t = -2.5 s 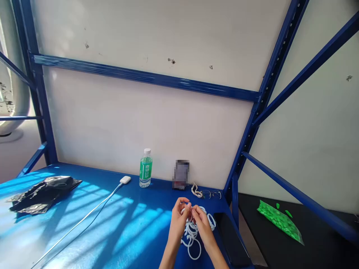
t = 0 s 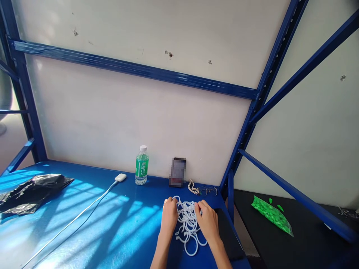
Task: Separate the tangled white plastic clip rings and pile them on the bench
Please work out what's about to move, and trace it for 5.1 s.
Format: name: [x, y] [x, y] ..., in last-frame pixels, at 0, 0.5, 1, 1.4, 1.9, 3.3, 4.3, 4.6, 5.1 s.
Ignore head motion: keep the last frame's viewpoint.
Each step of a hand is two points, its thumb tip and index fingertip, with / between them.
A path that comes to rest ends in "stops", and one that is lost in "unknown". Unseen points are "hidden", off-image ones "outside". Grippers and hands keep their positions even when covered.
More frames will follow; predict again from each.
white plastic clip ring: hidden [191, 206] [192, 205] [189, 208] [188, 212] [158, 208] [145, 214] stops
left hand: [172, 205]/[178, 204] [192, 203]/[195, 210] [195, 204]/[195, 200] [189, 198]/[188, 210] [189, 197]/[190, 215] [160, 207]/[161, 203] [191, 205]/[191, 195] [194, 205]/[193, 196] [195, 207]/[195, 202]
right hand: [196, 203]/[197, 214] [192, 203]/[191, 205] [197, 200]/[195, 201] [195, 202]/[192, 201] [195, 205]/[192, 206] [197, 200]/[193, 201] [190, 204]/[189, 209] [194, 202]/[192, 204] [199, 199]/[197, 204]

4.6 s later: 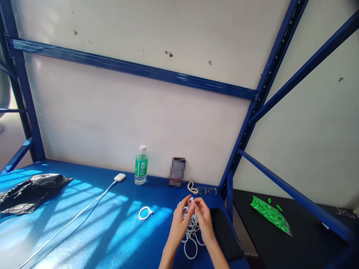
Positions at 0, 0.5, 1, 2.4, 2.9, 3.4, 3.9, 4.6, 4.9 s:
white plastic clip ring: [190, 204] [194, 203] [195, 203] [190, 209] [190, 209] [189, 210] [172, 203] [151, 213] [151, 213]
left hand: [193, 204]/[193, 196] [195, 207]/[195, 202] [193, 206]/[193, 210] [194, 208]/[191, 206] [195, 210]/[190, 211] [195, 212]/[190, 210] [176, 203]/[171, 198] [176, 205]/[179, 206] [185, 207]/[185, 201]
right hand: [193, 202]/[192, 204] [198, 199]/[197, 204] [200, 198]/[199, 202] [195, 200]/[192, 198] [195, 202]/[193, 207] [195, 203]/[194, 209] [193, 200]/[189, 199] [185, 212]/[186, 216] [188, 204]/[189, 207]

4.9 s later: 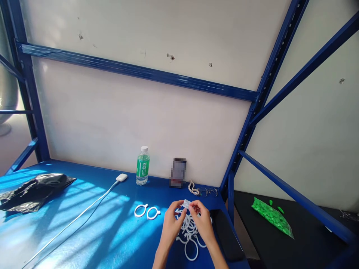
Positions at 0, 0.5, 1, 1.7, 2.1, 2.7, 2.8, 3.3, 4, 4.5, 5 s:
white plastic clip ring: [187, 205] [186, 208] [188, 213] [188, 212] [162, 206] [146, 219] stops
white plastic clip ring: hidden hidden hidden hidden hidden hidden hidden [186, 208] [193, 213] [197, 209] [197, 210]
left hand: [186, 208]/[186, 202] [191, 210]/[190, 203] [195, 213]/[193, 220] [194, 212]/[194, 213] [164, 206]/[159, 199] [173, 205]/[173, 199] [178, 207]/[178, 198] [191, 212]/[188, 201] [197, 217]/[198, 207] [198, 214]/[198, 204] [201, 215]/[200, 204]
right hand: [189, 205]/[189, 208] [189, 207]/[188, 204] [192, 205]/[189, 210] [192, 204]/[189, 209] [194, 204]/[190, 204] [193, 209]/[185, 212] [192, 206]/[185, 209] [193, 204]/[188, 206] [193, 204]/[191, 205] [198, 202]/[196, 203] [199, 202]/[196, 204]

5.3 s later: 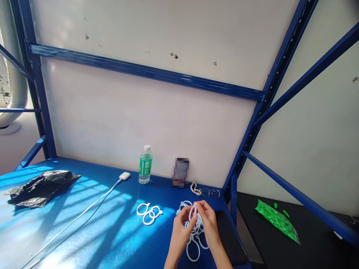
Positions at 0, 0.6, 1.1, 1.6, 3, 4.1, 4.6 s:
white plastic clip ring: [193, 211] [192, 214] [168, 207] [149, 211] [148, 216] stops
left hand: [197, 212]/[197, 208] [194, 213]/[194, 220] [174, 207]/[169, 202] [160, 208]/[157, 201] [190, 207]/[189, 202] [195, 214]/[193, 211] [195, 214]/[192, 211]
right hand: [197, 205]/[195, 207] [197, 205]/[197, 213] [196, 203]/[192, 204] [194, 209]/[187, 203] [191, 207]/[189, 204] stops

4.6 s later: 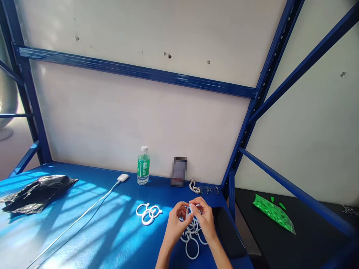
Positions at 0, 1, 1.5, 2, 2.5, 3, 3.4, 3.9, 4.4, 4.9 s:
white plastic clip ring: [189, 210] [153, 207] stops
white plastic clip ring: hidden hidden hidden hidden [184, 209] [181, 213] [187, 208] [188, 209] [186, 208] [162, 208]
left hand: [194, 211]/[191, 208] [159, 207]/[158, 198] [170, 209]/[175, 207] [173, 207]/[177, 207] [182, 201]/[185, 210] [181, 200]/[183, 213] [193, 211]/[190, 202] [195, 216]/[191, 206] [192, 211]/[188, 203] [162, 209]/[158, 202]
right hand: [192, 204]/[189, 203] [196, 202]/[191, 200] [185, 217]/[182, 216] [184, 223]/[180, 226] [189, 204]/[187, 208] [185, 212]/[183, 209] [191, 206]/[191, 205] [192, 207]/[190, 208] [191, 203]/[188, 204] [193, 203]/[187, 203]

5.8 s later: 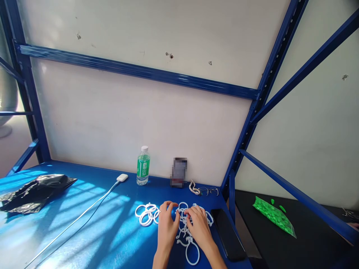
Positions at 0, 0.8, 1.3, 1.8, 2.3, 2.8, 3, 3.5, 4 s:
white plastic clip ring: hidden [190, 209] [188, 210] [189, 210] [190, 212] [189, 213] [189, 213] [159, 211] [158, 212]
left hand: [177, 209]/[179, 207] [192, 212]/[191, 213] [192, 213]/[186, 214] [193, 213]/[188, 208] [194, 215]/[192, 211] [193, 217]/[192, 213] [192, 213]/[190, 209] [160, 213]/[156, 207] [162, 212]/[161, 205]
right hand: [190, 216]/[183, 217] [190, 205]/[188, 206] [192, 203]/[185, 206] [193, 203]/[187, 205] [193, 203]/[188, 203] [193, 204]/[189, 205] [194, 203]/[189, 202] [194, 203]/[190, 204] [184, 220]/[177, 215]

